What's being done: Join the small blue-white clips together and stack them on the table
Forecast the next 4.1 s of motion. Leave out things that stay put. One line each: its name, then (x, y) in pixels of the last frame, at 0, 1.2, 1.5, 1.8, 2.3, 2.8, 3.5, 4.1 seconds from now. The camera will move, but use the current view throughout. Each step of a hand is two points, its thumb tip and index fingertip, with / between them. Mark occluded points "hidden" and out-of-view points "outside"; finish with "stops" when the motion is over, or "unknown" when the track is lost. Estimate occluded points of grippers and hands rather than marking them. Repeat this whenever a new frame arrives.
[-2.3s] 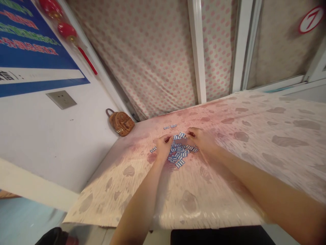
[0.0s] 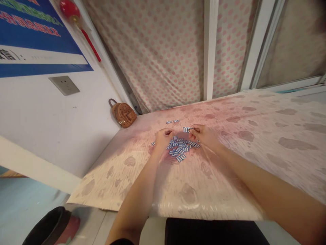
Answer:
left hand: (175, 133)/(176, 134) (175, 133)/(174, 133) (179, 132)/(177, 133) (181, 132)/(181, 133) (183, 132)/(183, 133) (180, 132)/(181, 133) (182, 131)/(183, 133) (183, 133)/(185, 135)
right hand: (190, 130)/(191, 136) (190, 131)/(191, 136) (188, 133)/(190, 135) (190, 134)/(190, 134) (189, 135)/(189, 133) (187, 136)/(183, 129) (187, 132)/(188, 136) (185, 134)/(187, 138)

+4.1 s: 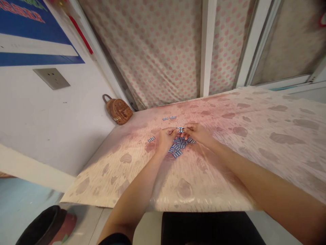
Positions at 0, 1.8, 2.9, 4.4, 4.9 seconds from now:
blue-white striped clip: (181, 130) (173, 128) (175, 127) (180, 127) (178, 128)
blue-white striped clip: (191, 140) (188, 141) (184, 127) hidden hidden
left hand: (179, 129)/(181, 132) (169, 127)/(171, 130) (170, 127)/(172, 129) (175, 127)/(177, 130) (174, 128)/(175, 130)
right hand: (182, 130)/(184, 134) (192, 144)/(193, 142) (190, 126)/(187, 129) (189, 128)/(185, 122) (196, 138)/(199, 136)

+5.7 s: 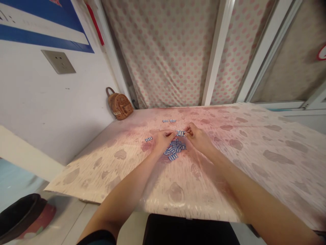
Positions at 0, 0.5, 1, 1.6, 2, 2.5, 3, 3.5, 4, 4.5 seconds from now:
blue-white striped clip: hidden hidden hidden hidden hidden hidden (183, 145) (186, 132) (183, 131) hidden
right hand: (187, 134)/(186, 133) (187, 133)/(187, 132) (186, 134)/(186, 133) (183, 136)/(181, 127) (183, 136)/(181, 130) (183, 135)/(179, 130) (184, 147)/(186, 146) (187, 134)/(187, 135) (185, 134)/(187, 138) (184, 135)/(185, 132)

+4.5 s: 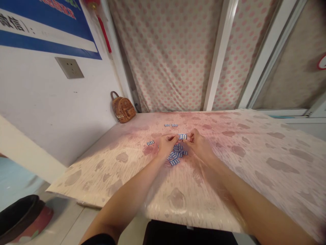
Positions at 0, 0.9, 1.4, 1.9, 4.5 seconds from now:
blue-white striped clip: (182, 137) (183, 137) (168, 127) stops
left hand: (179, 136)/(181, 137) (180, 136)/(180, 137) (166, 128)/(165, 130) (167, 128)/(164, 128) (167, 138)/(166, 136)
right hand: (186, 140)/(187, 137) (185, 137)/(187, 143) (188, 136)/(189, 140) (197, 141)/(198, 147) (189, 139)/(186, 141)

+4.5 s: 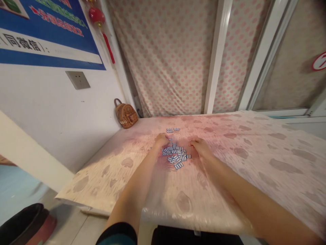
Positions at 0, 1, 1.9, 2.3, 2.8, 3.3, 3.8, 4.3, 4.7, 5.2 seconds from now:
blue-white striped clip: hidden hidden hidden hidden hidden hidden hidden (181, 150) (185, 144) (186, 141)
blue-white striped clip: (171, 141) (176, 143) (177, 145) stops
left hand: (170, 142)/(169, 139) (176, 145)/(174, 144) (179, 148)/(176, 147) (179, 148)/(176, 147) (179, 148)/(180, 145) (182, 152)/(183, 149) (182, 150)/(184, 149) (182, 151)/(184, 149) (184, 145)/(183, 145) (185, 142)/(183, 142)
right hand: (192, 142)/(189, 144) (192, 145)/(189, 145) (191, 147)/(188, 147) (191, 147)/(188, 147) (187, 152)/(185, 150) (190, 150)/(186, 149) (189, 148)/(187, 149) (191, 147)/(188, 148) (186, 147)/(187, 149) (187, 143)/(189, 143)

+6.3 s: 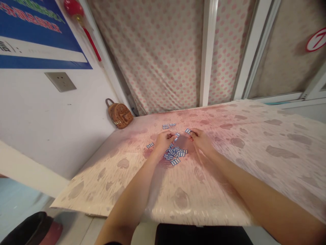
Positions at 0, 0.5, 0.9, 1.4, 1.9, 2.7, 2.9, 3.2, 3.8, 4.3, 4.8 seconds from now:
blue-white striped clip: (188, 131) (183, 138) (182, 138) (183, 136) (183, 135) (183, 135) (184, 135) (183, 133) (185, 135) (182, 133) (182, 134)
left hand: (176, 137)/(176, 138) (180, 140)/(178, 139) (181, 139)/(178, 139) (182, 137)/(178, 138) (181, 134)/(180, 137) (181, 132)/(181, 135) (180, 131)/(181, 135) (180, 131)/(181, 135) (182, 132)/(183, 136) (179, 130)/(181, 135) (180, 132)/(181, 134)
right hand: (191, 133)/(188, 136) (187, 138)/(182, 139) (183, 136)/(185, 142) (186, 130)/(187, 138) stops

